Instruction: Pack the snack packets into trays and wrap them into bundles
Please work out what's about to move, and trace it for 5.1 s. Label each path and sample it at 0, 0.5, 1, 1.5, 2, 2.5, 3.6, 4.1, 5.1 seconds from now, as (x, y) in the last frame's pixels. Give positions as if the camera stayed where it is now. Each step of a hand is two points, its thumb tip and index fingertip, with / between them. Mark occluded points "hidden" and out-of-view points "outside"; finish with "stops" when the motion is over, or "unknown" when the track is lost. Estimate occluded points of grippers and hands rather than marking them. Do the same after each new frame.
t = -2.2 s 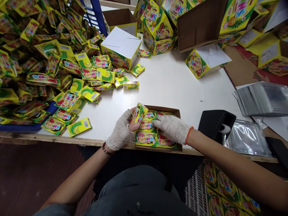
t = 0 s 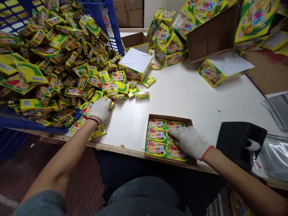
yellow-green snack packet: (109, 104) (154, 125) (159, 120) (156, 121) hidden hidden hidden hidden hidden
yellow-green snack packet: hidden (116, 104) (118, 104) (142, 110) (177, 116) (196, 129) (181, 122) (180, 123) (178, 125)
yellow-green snack packet: (142, 95) (142, 95) (142, 95) (142, 95) (142, 95) (142, 95) (142, 95) (142, 95) (150, 106)
yellow-green snack packet: hidden hidden hidden (123, 96) (123, 96) (123, 96) (123, 96) (123, 96) (133, 111)
left hand: (109, 105)/(111, 104) (150, 124)/(149, 121) (123, 107)/(116, 103) (137, 119)/(133, 110) (158, 130)/(162, 117) (164, 133)/(162, 126) (173, 138)/(177, 128) (180, 135)/(176, 132) (138, 111)/(131, 105)
right hand: (175, 136)/(173, 138) (162, 127)/(153, 126) (174, 122)/(167, 123) (168, 126)/(160, 119) (185, 113)/(186, 106) (198, 120)/(187, 119) (187, 118)/(178, 116) (182, 116)/(181, 121) (152, 103)/(146, 102)

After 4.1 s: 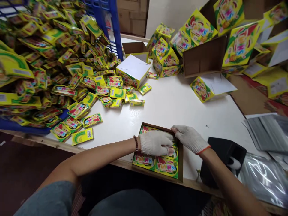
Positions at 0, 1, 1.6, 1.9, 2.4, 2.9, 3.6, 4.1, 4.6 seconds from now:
yellow-green snack packet: (137, 102) (144, 114) (148, 151) (145, 162) stops
yellow-green snack packet: (117, 103) (126, 118) (128, 121) (152, 136) (148, 147) (147, 145) stops
yellow-green snack packet: (91, 120) (91, 120) (91, 120) (91, 120) (91, 120) (111, 115) (144, 132) (147, 131) (149, 131)
yellow-green snack packet: (83, 136) (83, 136) (83, 136) (83, 136) (83, 136) (83, 136) (89, 137) (153, 139) (170, 162)
left hand: (170, 149)/(167, 145) (131, 119)/(125, 112) (128, 129)/(125, 116) (148, 144)/(152, 130) (133, 145)/(135, 143) (121, 124)/(113, 109) (90, 142)/(92, 132) (148, 145)/(152, 123) (156, 164)/(160, 158)
right hand: (174, 128)/(173, 133) (147, 112)/(141, 110) (155, 161)/(154, 150) (156, 164)/(149, 163) (147, 156)/(145, 141) (150, 144)/(150, 128) (149, 134)/(146, 128) (162, 141)/(158, 127) (183, 173)/(172, 165)

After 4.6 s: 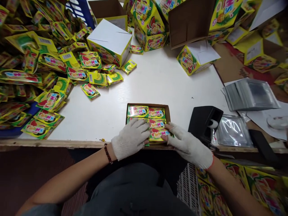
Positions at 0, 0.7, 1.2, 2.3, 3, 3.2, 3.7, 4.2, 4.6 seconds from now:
yellow-green snack packet: (90, 91) (97, 95) (158, 126) (154, 125) (154, 125) hidden hidden hidden hidden
yellow-green snack packet: (51, 100) (51, 100) (88, 102) (153, 113) (151, 111) (151, 111) hidden hidden hidden
yellow-green snack packet: (98, 79) (98, 79) (98, 79) (98, 79) (98, 79) (98, 79) (101, 93) (140, 131) (129, 145)
yellow-green snack packet: (48, 117) (48, 117) (48, 117) (48, 117) (48, 117) (48, 117) (48, 117) (48, 117) (49, 124)
left hand: (147, 140)/(150, 134) (105, 100)/(96, 90) (110, 106)/(98, 91) (150, 120)/(153, 110) (142, 125)/(143, 121) (120, 93)/(120, 82) (105, 93)/(96, 82) (139, 126)/(138, 118) (63, 126)/(46, 117)
right hand: (171, 142)/(161, 137) (163, 128)/(156, 124) (158, 122)/(151, 120) (158, 110)/(154, 110) (153, 119)/(149, 112) (146, 125)/(144, 109) (147, 127)/(148, 111) (147, 126)/(142, 115) (133, 138)/(130, 142)

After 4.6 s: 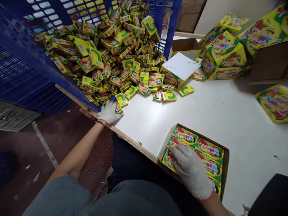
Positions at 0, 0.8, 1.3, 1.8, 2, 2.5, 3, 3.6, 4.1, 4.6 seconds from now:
yellow-green snack packet: (170, 159) (178, 159) stops
yellow-green snack packet: (118, 109) (179, 145) (181, 144) stops
yellow-green snack packet: (122, 100) (134, 106) (180, 132) (185, 129) (197, 132) stops
yellow-green snack packet: (131, 92) (131, 92) (131, 92) (139, 94) (142, 95) (222, 149) (195, 171) (206, 176) stops
yellow-green snack packet: (144, 88) (144, 88) (144, 88) (144, 88) (144, 88) (144, 88) (150, 94) (206, 133) (199, 154) (199, 154)
yellow-green snack packet: (158, 95) (158, 95) (158, 95) (158, 95) (158, 95) (158, 95) (158, 95) (158, 95) (164, 92) (175, 103)
left hand: (123, 114)/(118, 104) (132, 113)/(130, 103) (186, 128)/(184, 128) unknown
right hand: (176, 155)/(170, 157) (182, 140)/(178, 144) (191, 138)/(187, 127) (188, 129)/(184, 128) (185, 132)/(180, 130) (229, 148)/(225, 130) (196, 160)/(192, 158) (221, 134)/(218, 122) (205, 146)/(202, 149) (219, 134)/(212, 129)

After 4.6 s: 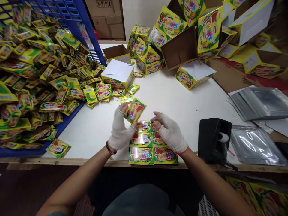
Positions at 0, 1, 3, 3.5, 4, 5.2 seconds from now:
yellow-green snack packet: (127, 108) (157, 125) hidden hidden hidden hidden
clear plastic tray cover: (255, 145) (255, 145) hidden hidden hidden (152, 140)

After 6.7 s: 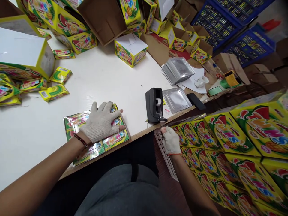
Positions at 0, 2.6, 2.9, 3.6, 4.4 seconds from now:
open cardboard snack tray: (97, 132) (102, 114) (102, 115) (105, 117) (105, 117)
clear plastic tray cover: (96, 133) (102, 113) (102, 113) (105, 115) (105, 115)
left hand: (124, 126)/(121, 112) (105, 139)/(108, 142) (106, 139)/(110, 140) (106, 142)/(109, 141) (105, 122)/(102, 119)
right hand: (163, 128)/(162, 130) (163, 117)/(162, 118) unknown

